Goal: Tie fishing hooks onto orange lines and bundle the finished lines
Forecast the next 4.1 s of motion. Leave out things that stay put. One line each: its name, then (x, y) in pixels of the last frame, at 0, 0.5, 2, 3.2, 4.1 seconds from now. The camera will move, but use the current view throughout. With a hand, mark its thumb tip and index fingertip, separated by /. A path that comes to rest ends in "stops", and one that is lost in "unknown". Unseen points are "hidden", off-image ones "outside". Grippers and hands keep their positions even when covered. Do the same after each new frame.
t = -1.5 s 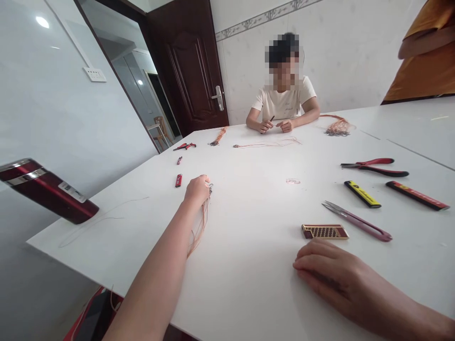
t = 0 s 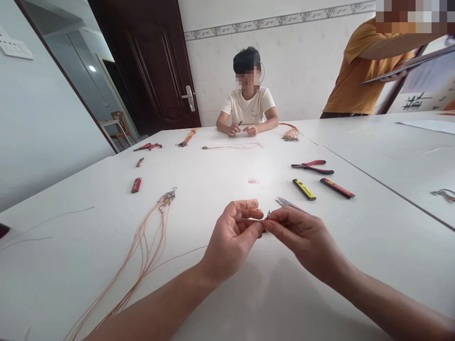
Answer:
fishing hook with orange line: (264, 219) (262, 219) (251, 214) (260, 222) (259, 221)
left hand: (264, 224)/(259, 208) (261, 226)/(250, 209) (249, 217)/(240, 204) (258, 224)/(249, 212) (256, 223)/(248, 211)
right hand: (267, 224)/(267, 230) (267, 225)/(272, 233) (271, 218)/(267, 230) (273, 217)/(273, 240) (274, 210)/(273, 236)

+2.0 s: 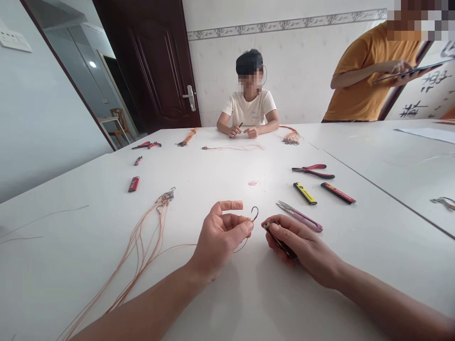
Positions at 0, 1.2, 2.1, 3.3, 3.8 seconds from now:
fishing hook with orange line: (252, 218) (262, 227) (260, 225) (260, 221) (262, 222)
left hand: (250, 221)/(241, 207) (260, 229)/(250, 215) (258, 228)/(249, 214) (256, 228)/(247, 214) (255, 232)/(251, 214)
right hand: (273, 223)/(268, 235) (275, 221)/(275, 246) (276, 215)/(274, 241) (264, 229)/(260, 233) (264, 228)/(258, 235)

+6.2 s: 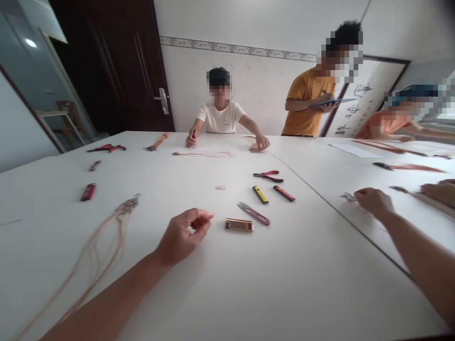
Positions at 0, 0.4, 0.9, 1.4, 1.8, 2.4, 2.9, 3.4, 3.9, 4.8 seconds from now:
fishing hook with orange line: hidden hidden hidden hidden hidden hidden (124, 193) (125, 186) (111, 158) (116, 157)
left hand: (209, 225)/(214, 219) (150, 196)/(158, 186) (140, 197)/(139, 195) (136, 193)/(134, 188) (133, 191)/(132, 187) (131, 197)/(131, 195) (127, 195)/(126, 191) (122, 182)/(120, 178) (110, 156)/(105, 146) (96, 142)/(96, 142)
right hand: (355, 188)/(355, 190) (264, 207)/(264, 205) (245, 226)/(240, 224) (248, 224)/(243, 224) (249, 221)/(246, 222) (249, 221)/(246, 225) (250, 226)/(247, 227) (250, 225)/(247, 227) (250, 226)/(247, 228) (12, 336)/(26, 293)

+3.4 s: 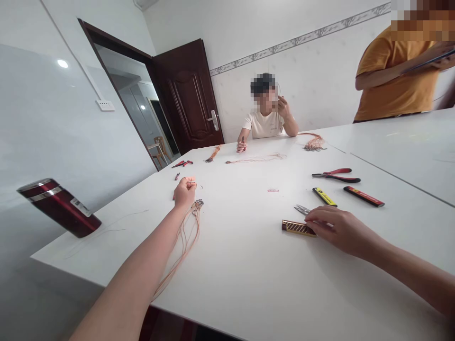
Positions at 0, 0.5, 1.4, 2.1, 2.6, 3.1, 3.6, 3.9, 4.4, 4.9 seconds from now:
fishing hook with orange line: (197, 185) (189, 166) (192, 164) (165, 137) (131, 118) (146, 140) (124, 137) (74, 116) (113, 123) (292, 195)
left hand: (196, 182)/(194, 179) (188, 164)/(185, 157) (181, 155)/(181, 155) (162, 134)/(155, 130) (133, 114)/(121, 111) (143, 138)/(134, 131) (121, 135)/(107, 128) (73, 114)/(45, 104) (113, 125)/(89, 108) (283, 196)/(274, 185)
right hand: (310, 223)/(308, 226) (310, 224)/(308, 227) (158, 264)/(159, 245) (147, 268)/(158, 243) (146, 271)/(156, 250) (177, 228)/(177, 224) (181, 221)/(179, 222) (185, 217)/(182, 209) (183, 184)/(180, 180) (294, 200)/(286, 196)

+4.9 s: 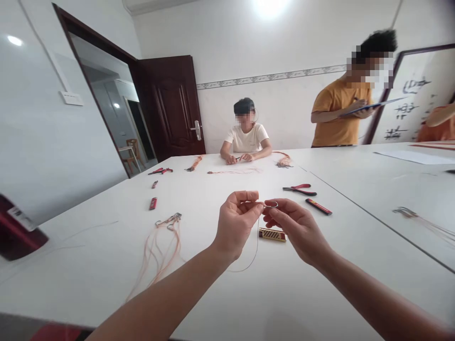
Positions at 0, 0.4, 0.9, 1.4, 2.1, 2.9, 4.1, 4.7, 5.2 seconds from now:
gold and black striped lighter: (272, 235) (272, 235) hidden hidden hidden hidden hidden (268, 231) (277, 223)
fishing hook with orange line: (267, 206) (260, 208) (258, 220) (259, 227) (260, 225) (261, 223) (262, 225) (255, 216) (255, 213)
left hand: (261, 206)/(254, 197) (257, 207)/(253, 202) (260, 217)/(254, 211) (264, 221)/(254, 211) (263, 221)/(256, 213) (264, 221)/(257, 215) (263, 224)/(259, 215) (253, 216)/(248, 208) (253, 213)/(247, 208)
right hand: (269, 210)/(263, 206) (268, 209)/(266, 205) (263, 217)/(256, 216) (264, 222)/(260, 223) (264, 223)/(263, 227) (264, 221)/(261, 225) (267, 225)/(268, 232) (270, 236)/(264, 233) (278, 212)/(268, 219)

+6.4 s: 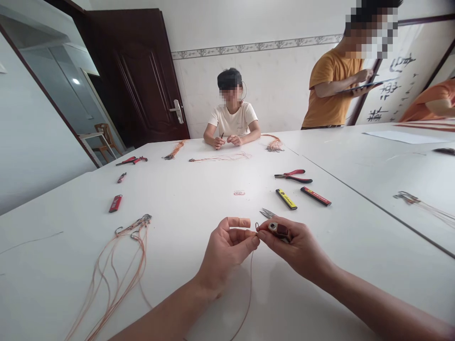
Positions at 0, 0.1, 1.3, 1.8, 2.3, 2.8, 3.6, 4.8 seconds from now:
gold and black striped lighter: (279, 230) (278, 232) (271, 243) (273, 242) (272, 241) (263, 228) (259, 244) (259, 244)
left hand: (258, 237)/(249, 225) (258, 238)/(250, 225) (247, 230)/(240, 217) (252, 233)/(244, 222) (253, 235)/(246, 223) (247, 231)/(241, 220) (252, 241)/(249, 223) (254, 237)/(246, 220)
right hand: (261, 234)/(261, 240) (262, 235)/(265, 245) (266, 222)/(266, 254) (266, 224)/(271, 252) (267, 226)/(270, 254) (263, 224)/(268, 245) (259, 238)/(257, 243) (252, 249)/(242, 234)

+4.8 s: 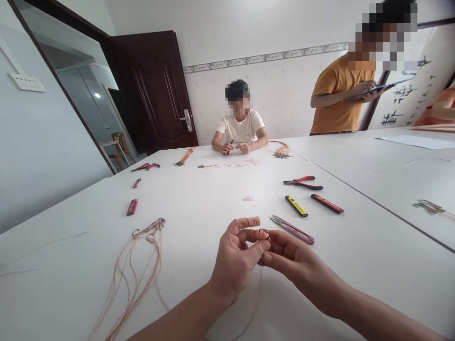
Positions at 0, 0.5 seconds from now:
fishing hook with orange line: (263, 237) (236, 218)
left hand: (266, 240)/(257, 223) (226, 201)/(216, 194)
right hand: (265, 251)/(254, 237) (291, 280)/(286, 300)

